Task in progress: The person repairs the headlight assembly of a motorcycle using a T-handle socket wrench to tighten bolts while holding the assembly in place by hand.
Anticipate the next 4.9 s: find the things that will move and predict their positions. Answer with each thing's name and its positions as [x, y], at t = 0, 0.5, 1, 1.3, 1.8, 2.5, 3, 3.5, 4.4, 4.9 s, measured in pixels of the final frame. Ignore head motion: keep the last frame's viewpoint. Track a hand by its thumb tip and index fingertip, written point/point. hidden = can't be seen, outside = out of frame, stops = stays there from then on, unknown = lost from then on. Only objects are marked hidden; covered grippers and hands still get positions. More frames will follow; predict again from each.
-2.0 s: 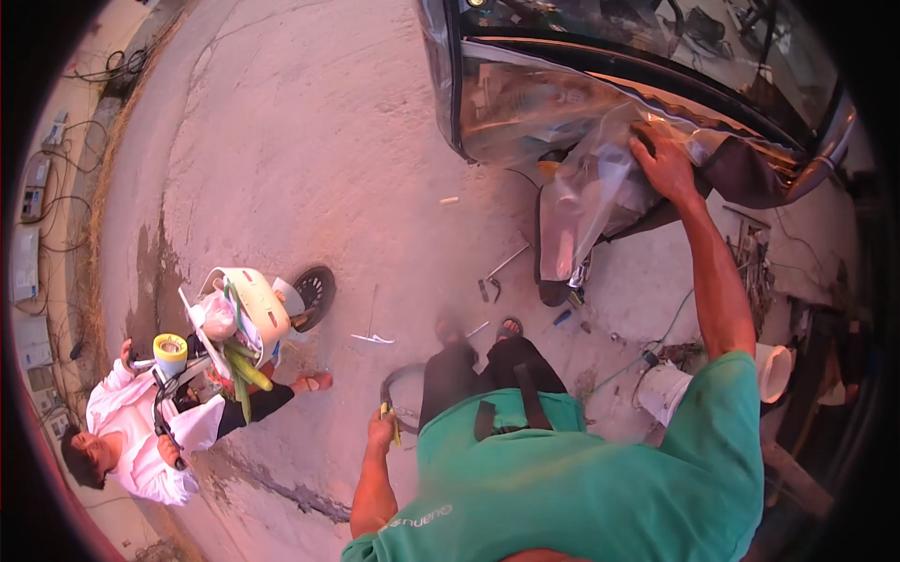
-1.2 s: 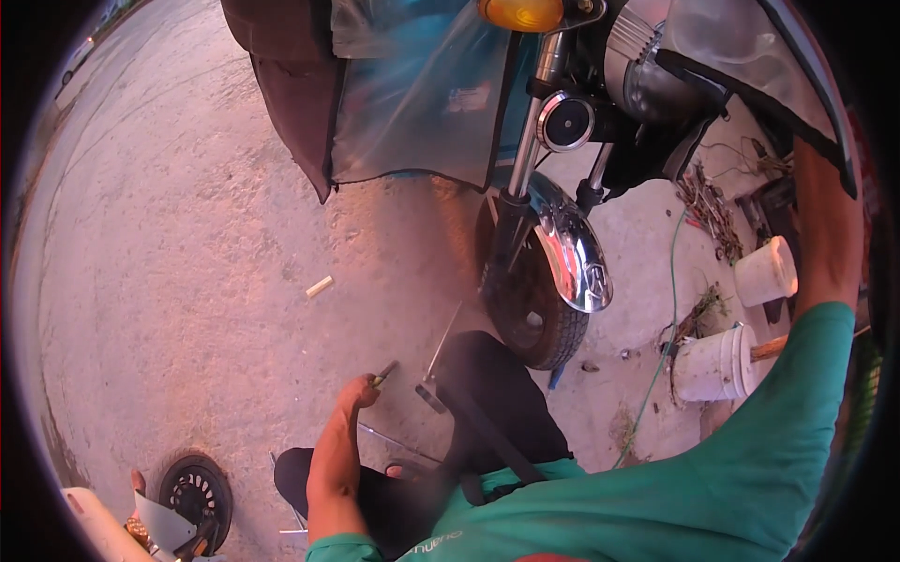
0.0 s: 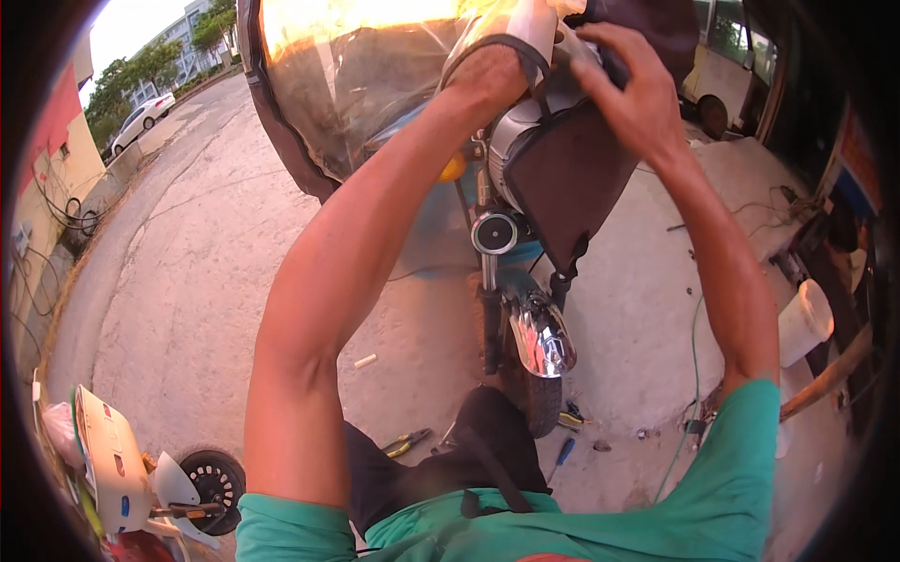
clear plastic rain cover flap with dark trim: [548, 91] [598, 62] [628, 74] [598, 65] [569, 48] [568, 52] [549, 34] [539, 27] hidden hidden
round chrome headlight: [527, 157] [527, 157] [527, 157] [527, 157] [527, 157] [527, 157] [527, 157] [527, 157] [549, 153] [548, 152]
amber turn signal lamp: [451, 167] [451, 167] [451, 167] [451, 167] [451, 167] [451, 167] [451, 167] [451, 167] [439, 156] [436, 156]
left hand: [573, 26]/[585, 43] [603, 18]/[592, 38] [544, 3]/[553, 24] [522, 36]/[529, 49] outside/[499, 1] [488, 34]/[496, 40] [482, 33]/[489, 40] [464, 35]/[476, 50] [466, 159]/[464, 141] [468, 153]/[466, 140]
right hand: [584, 83]/[591, 39] [644, 107]/[639, 74] [643, 89]/[639, 72] [602, 110]/[609, 93] [615, 91]/[619, 77] [619, 121]/[618, 93] [615, 70]/[616, 57] [606, 76]/[611, 72] [609, 100]/[585, 100] [609, 97]/[591, 99]

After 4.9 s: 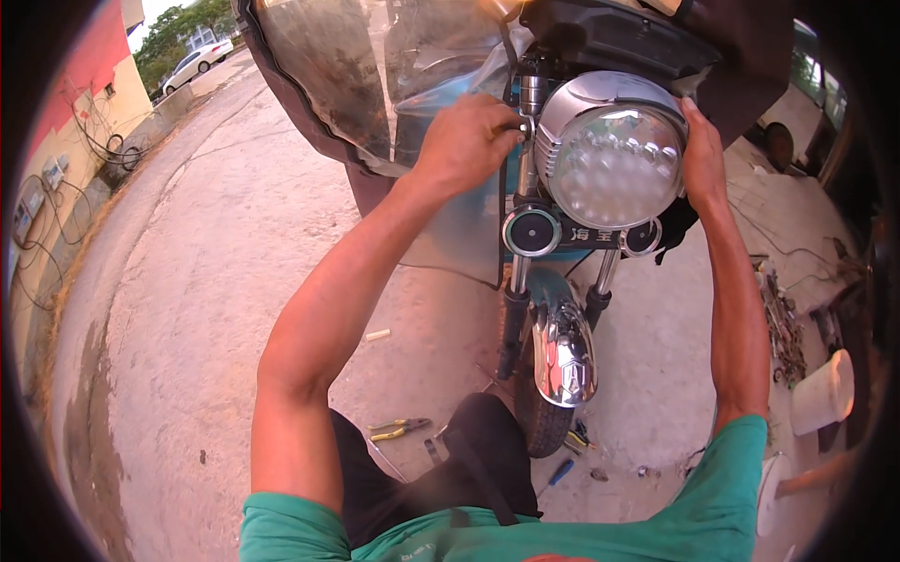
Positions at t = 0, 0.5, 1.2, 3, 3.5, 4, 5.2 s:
metal T-handle socket wrench: [442, 434] [442, 434] [442, 434] [442, 434] [442, 434] [470, 409] [400, 323]
round chrome headlight: [610, 152] [615, 155] [618, 156] hidden [640, 158] [645, 153] [631, 159]
left hand: [516, 136]/[516, 121] [523, 136]/[522, 125] [529, 135]/[524, 130] [341, 529]/[341, 531] [295, 393]/[297, 390] [460, 421]/[459, 414] [421, 354]/[425, 347]
right hand: [689, 101]/[667, 101] [699, 105]/[679, 101] [705, 111]/[681, 107] [481, 168]/[460, 166] [661, 132]/[644, 123] [742, 110]/[721, 102] [716, 114]/[689, 112]

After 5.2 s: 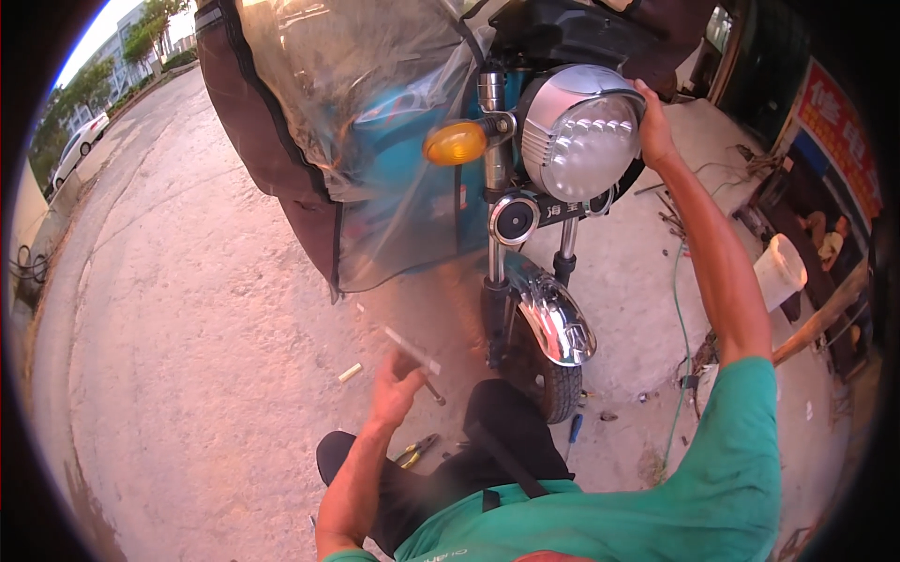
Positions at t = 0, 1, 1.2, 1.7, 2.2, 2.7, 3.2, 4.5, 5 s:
metal T-handle socket wrench: [404, 351] [386, 317] [376, 238] [395, 198] [389, 167] [394, 168] [387, 166] [376, 179] [391, 166]
left hand: [423, 374]/[422, 366] [340, 357]/[347, 346] [318, 287]/[330, 270] [339, 233]/[355, 218] [310, 195]/[327, 184] [311, 200]/[326, 193] [307, 220]/[294, 197] [303, 241]/[299, 202] [298, 224]/[294, 184]

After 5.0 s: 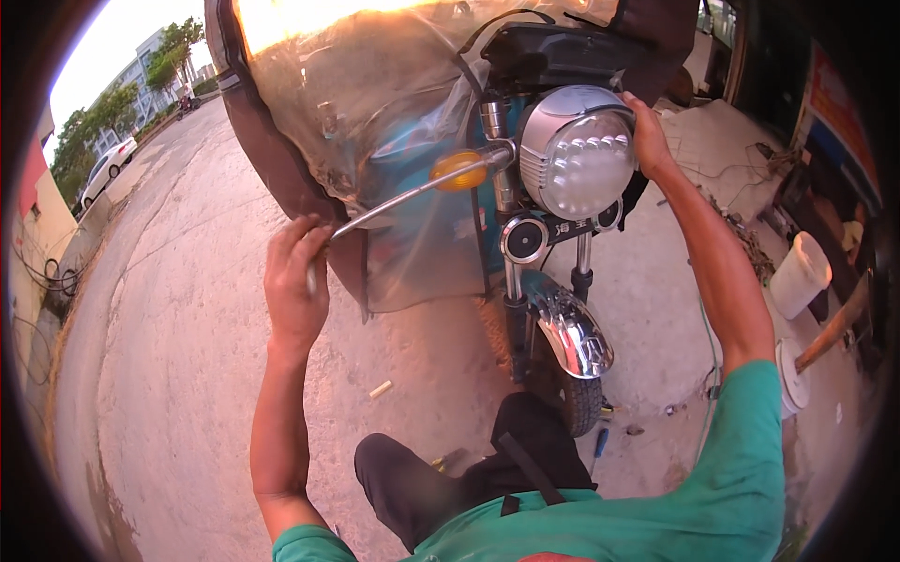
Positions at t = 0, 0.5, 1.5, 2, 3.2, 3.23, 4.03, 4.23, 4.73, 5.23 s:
metal T-handle socket wrench: [401, 198] [394, 205] [392, 202] [391, 204] [392, 196] [390, 197] [390, 192] [389, 201] [366, 212] [343, 335]
left hand: [326, 248]/[321, 214] [312, 265]/[314, 228] [299, 252]/[313, 232] [320, 257]/[306, 224] [328, 248]/[328, 232] [328, 248]/[327, 232] [319, 221]/[324, 232] [320, 228]/[326, 244] [289, 245]/[310, 252] [282, 316]/[297, 333]
right hand: [632, 93]/[607, 96] [631, 91]/[607, 96] [630, 91]/[607, 97] [631, 92]/[607, 97] [479, 212]/[506, 162] [480, 212]/[506, 160] [485, 223]/[511, 165] [487, 225]/[511, 165] [478, 228]/[499, 167] [482, 231]/[503, 175]

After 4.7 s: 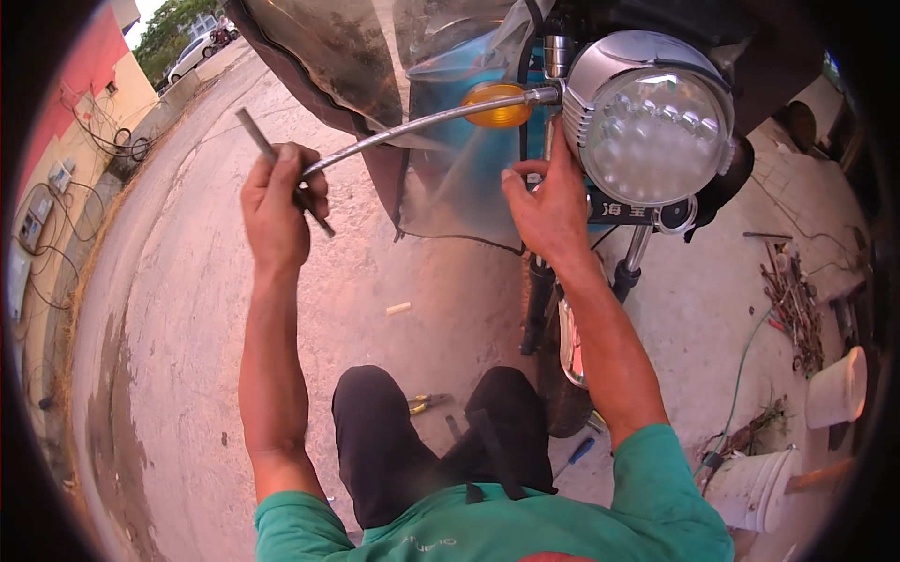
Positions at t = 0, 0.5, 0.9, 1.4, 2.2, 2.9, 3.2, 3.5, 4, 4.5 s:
metal T-handle socket wrench: [401, 129] [358, 248] [488, 307] stops
amber turn signal lamp: [496, 105] [496, 105] [496, 105] [548, 100] [520, 92] stops
left hand: [284, 149]/[309, 159] [290, 215]/[302, 234] [455, 232]/[467, 205] [553, 120]/[569, 84] [545, 112]/[559, 82] [553, 106]/[556, 78] [550, 107]/[548, 96] [555, 108]/[552, 98] [552, 106]/[549, 97] [550, 104]/[542, 96]
right hand: [511, 175]/[556, 114] [512, 179]/[558, 124] [532, 184]/[585, 138] [566, 195]/[579, 143] [580, 144]/[640, 95] stops

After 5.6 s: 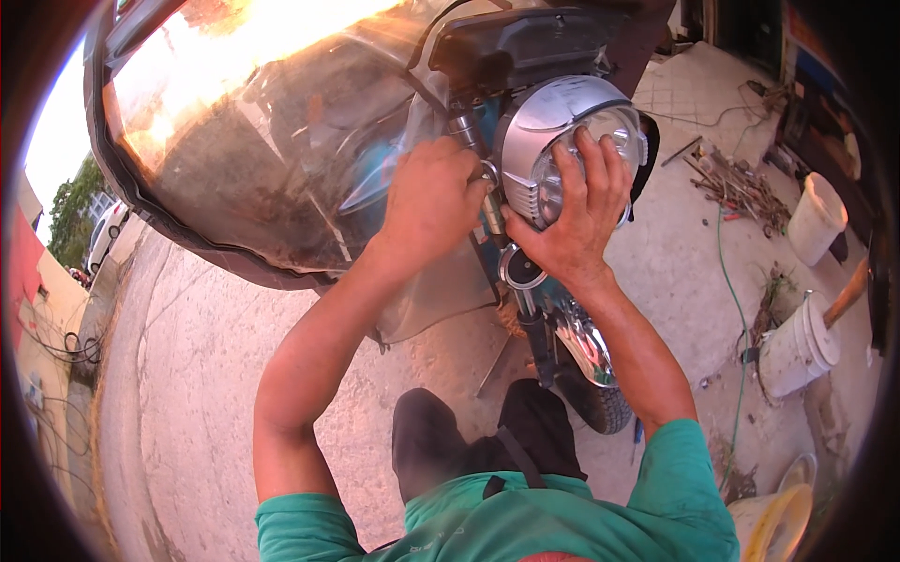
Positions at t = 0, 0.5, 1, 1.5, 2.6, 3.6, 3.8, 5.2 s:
metal T-handle socket wrench: [492, 367] [492, 367] [492, 367] [492, 367] [492, 367] [492, 367] hidden [418, 384]
round chrome headlight: [568, 152] [568, 151] [569, 154] [568, 155] [554, 166] [551, 190] [558, 198] [534, 166]
amber turn signal lamp: [449, 181] [447, 180] [448, 183] [448, 184] [454, 188] [449, 223] [448, 209] [448, 209]
left hand: [479, 185]/[466, 180] [486, 182]/[475, 163] [489, 188]/[478, 155] [488, 187]/[476, 157] [488, 194]/[476, 168] [487, 238]/[490, 201] [472, 341]/[474, 322] [419, 350]/[417, 347]
right hand: [516, 205]/[557, 146] [516, 206]/[557, 145] [521, 208]/[558, 147] [526, 218]/[560, 148] [537, 131]/[547, 73] [586, 94]/[592, 54] [570, 173]/[568, 146] [534, 114]/[526, 102]

